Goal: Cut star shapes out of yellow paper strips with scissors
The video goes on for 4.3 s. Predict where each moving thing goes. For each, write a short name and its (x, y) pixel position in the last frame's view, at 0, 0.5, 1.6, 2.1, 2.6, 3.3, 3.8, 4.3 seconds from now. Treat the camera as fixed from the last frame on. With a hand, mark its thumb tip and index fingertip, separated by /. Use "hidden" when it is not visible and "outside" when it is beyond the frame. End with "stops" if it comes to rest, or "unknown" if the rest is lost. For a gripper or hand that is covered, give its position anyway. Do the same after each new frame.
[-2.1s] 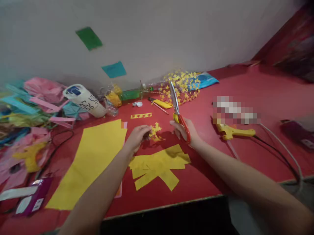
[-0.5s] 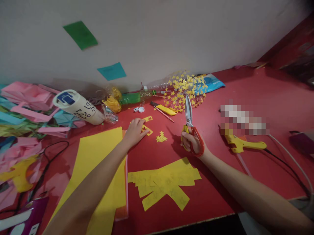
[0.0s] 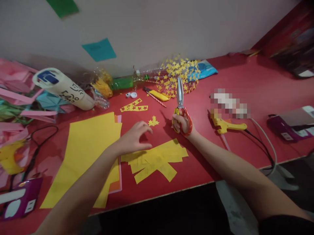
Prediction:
red-handled scissors: (181, 108) (181, 107) (179, 106) (170, 113) (171, 110) (173, 106) (174, 105) (174, 103)
yellow paper strip with drawn stars: hidden hidden hidden (152, 136) (154, 132) (163, 116) (163, 115) (164, 113)
yellow paper strip: hidden hidden hidden (167, 154) (167, 154) (167, 152) (148, 150) (147, 143)
pile of yellow paper strips: (156, 160) (162, 156) (161, 149) (155, 151) (155, 151) (160, 144) (159, 148) (159, 148)
left hand: (153, 144)/(152, 135) (163, 156)/(162, 147) (155, 139)/(153, 140) (149, 131)/(145, 131) (147, 127)/(141, 125) (162, 144)/(161, 137) (151, 144)/(149, 139) (146, 144)/(149, 136)
right hand: (171, 113)/(179, 125) (170, 112)/(176, 120) (170, 112)/(175, 119) (161, 126)/(168, 124) unknown

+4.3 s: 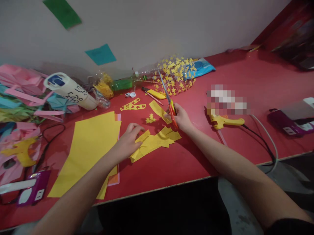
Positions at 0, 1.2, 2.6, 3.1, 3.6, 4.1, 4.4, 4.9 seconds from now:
red-handled scissors: (169, 101) (166, 105) (164, 111) (160, 121) stops
yellow paper strip with drawn stars: (160, 112) (151, 114) (120, 94) (119, 91) (119, 91) (120, 92) stops
left hand: (143, 141)/(146, 134) (153, 114)/(150, 117) (139, 100)/(134, 106) (138, 101)/(134, 105) (140, 99)/(135, 106) (140, 100)/(136, 106) stops
right hand: (164, 116)/(170, 112) (159, 119)/(166, 116) (156, 123)/(166, 124) (154, 130)/(166, 132) stops

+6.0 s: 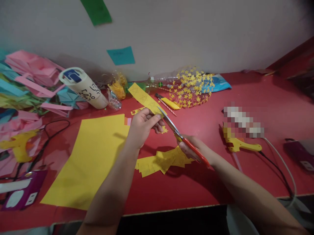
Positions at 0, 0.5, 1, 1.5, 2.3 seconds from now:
yellow paper strip with drawn stars: (147, 100) (147, 101) (141, 113) (140, 117) (142, 119)
left hand: (163, 116)/(159, 118) (163, 116)/(158, 119) (161, 117)/(161, 124) (161, 116)/(159, 125) (162, 116)/(159, 128)

